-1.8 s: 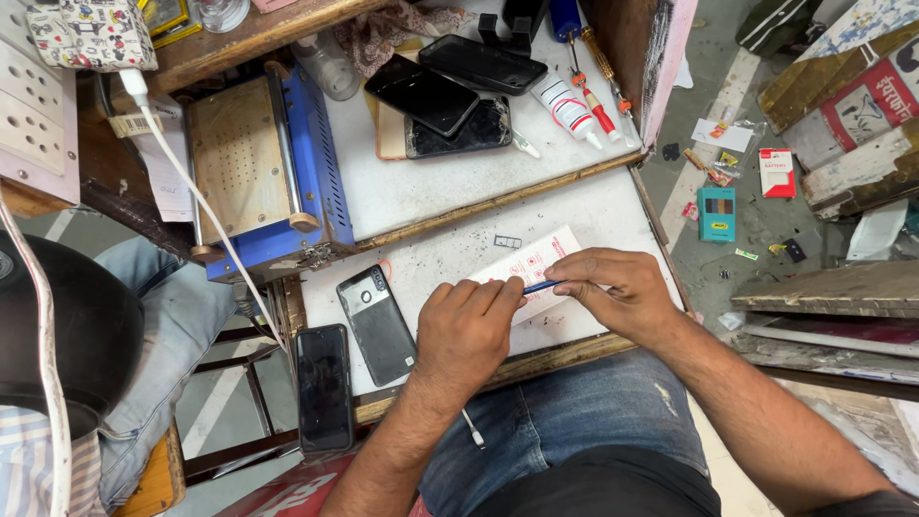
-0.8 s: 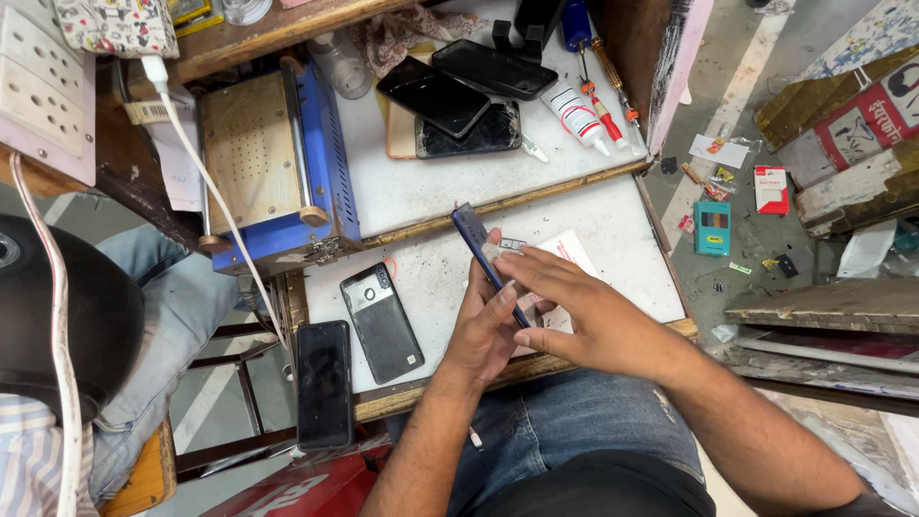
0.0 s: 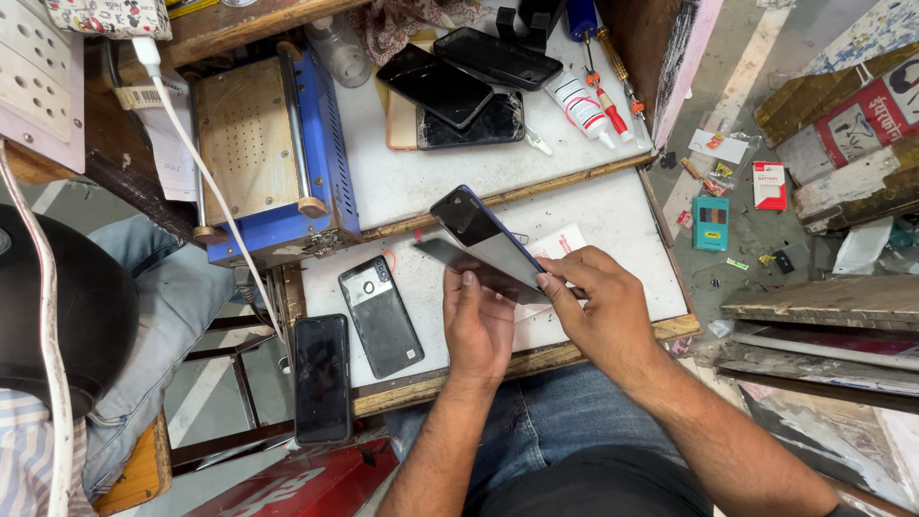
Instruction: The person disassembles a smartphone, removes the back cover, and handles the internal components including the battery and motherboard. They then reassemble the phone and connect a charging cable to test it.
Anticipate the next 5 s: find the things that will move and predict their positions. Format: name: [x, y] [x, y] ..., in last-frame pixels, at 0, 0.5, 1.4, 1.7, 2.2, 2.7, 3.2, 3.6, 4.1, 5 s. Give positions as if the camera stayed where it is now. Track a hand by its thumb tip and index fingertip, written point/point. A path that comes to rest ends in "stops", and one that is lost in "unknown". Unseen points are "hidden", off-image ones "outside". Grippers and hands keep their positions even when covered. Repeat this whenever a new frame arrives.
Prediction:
blue smartphone with loose black printed screen: [488, 251] [490, 255] [510, 264] [537, 271] [536, 282] [542, 248] [534, 225] stops
white charging cable: [235, 236] [235, 236] [235, 236] [235, 236] [235, 236] [235, 236] [235, 236] [235, 236] [235, 236] [253, 277]
left hand: [472, 272]/[467, 247] [461, 280]/[481, 251] [486, 277]/[505, 262] [502, 274]/[497, 256] [494, 222]/[493, 248] [508, 277]/[505, 280] [501, 281]/[503, 273] [346, 361]/[291, 342] [352, 377]/[284, 361] [293, 439]/[288, 429]
right hand: [540, 280]/[533, 259] [534, 273]/[534, 253] [535, 238]/[519, 226] [555, 203]/[519, 220] [545, 214]/[514, 231] [572, 200]/[537, 207] [544, 221]/[518, 222] stops

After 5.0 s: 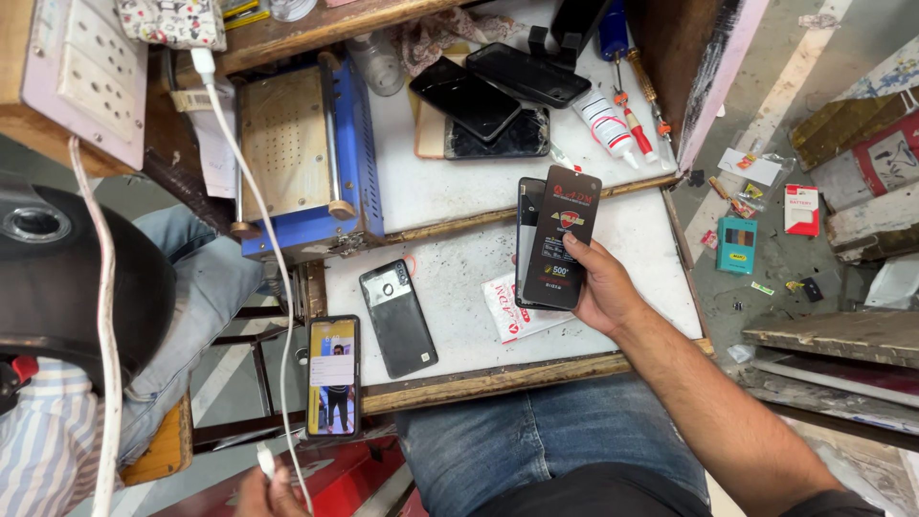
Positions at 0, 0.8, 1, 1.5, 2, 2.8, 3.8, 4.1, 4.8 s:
white charging cable: [281, 273] [272, 236] stops
left hand: [308, 429]/[304, 419] [537, 327]/[537, 307] [535, 323]/[534, 307] [540, 333]/[541, 313] [537, 326]/[535, 307] [525, 300]/[532, 307] [541, 315]/[544, 316] [370, 363]/[341, 347] [358, 391]/[299, 363]

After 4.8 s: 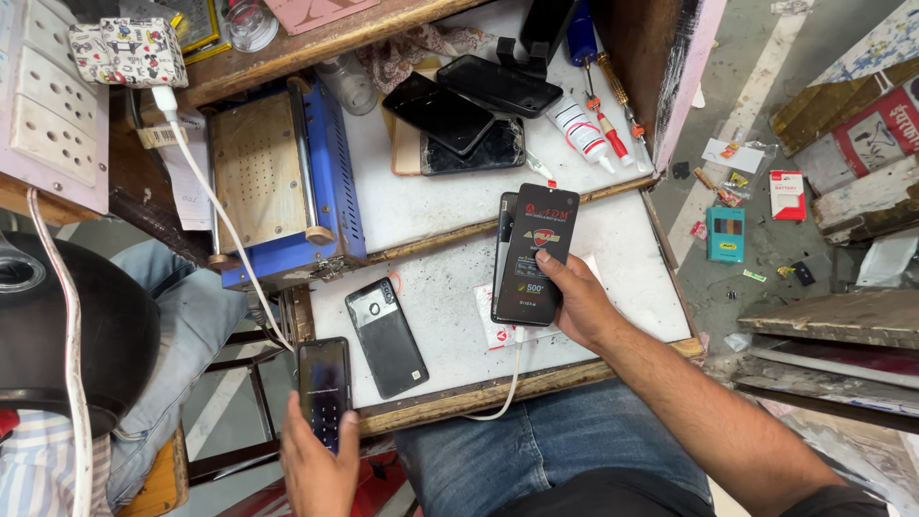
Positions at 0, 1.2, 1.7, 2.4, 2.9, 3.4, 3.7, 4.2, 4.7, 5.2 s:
smartphone in black case: [324, 396] [326, 400] [326, 400] [324, 399] [323, 396] [243, 446] [242, 417] [283, 406] [287, 402] [290, 404]
left hand: [349, 416]/[288, 392] [318, 467]/[306, 427] [328, 452]/[312, 425] [352, 445]/[297, 421] [360, 422]/[281, 402] [274, 455]/[253, 423] [237, 449]/[229, 400] [252, 423]/[253, 393] [259, 422]/[257, 388] [260, 419]/[257, 389]

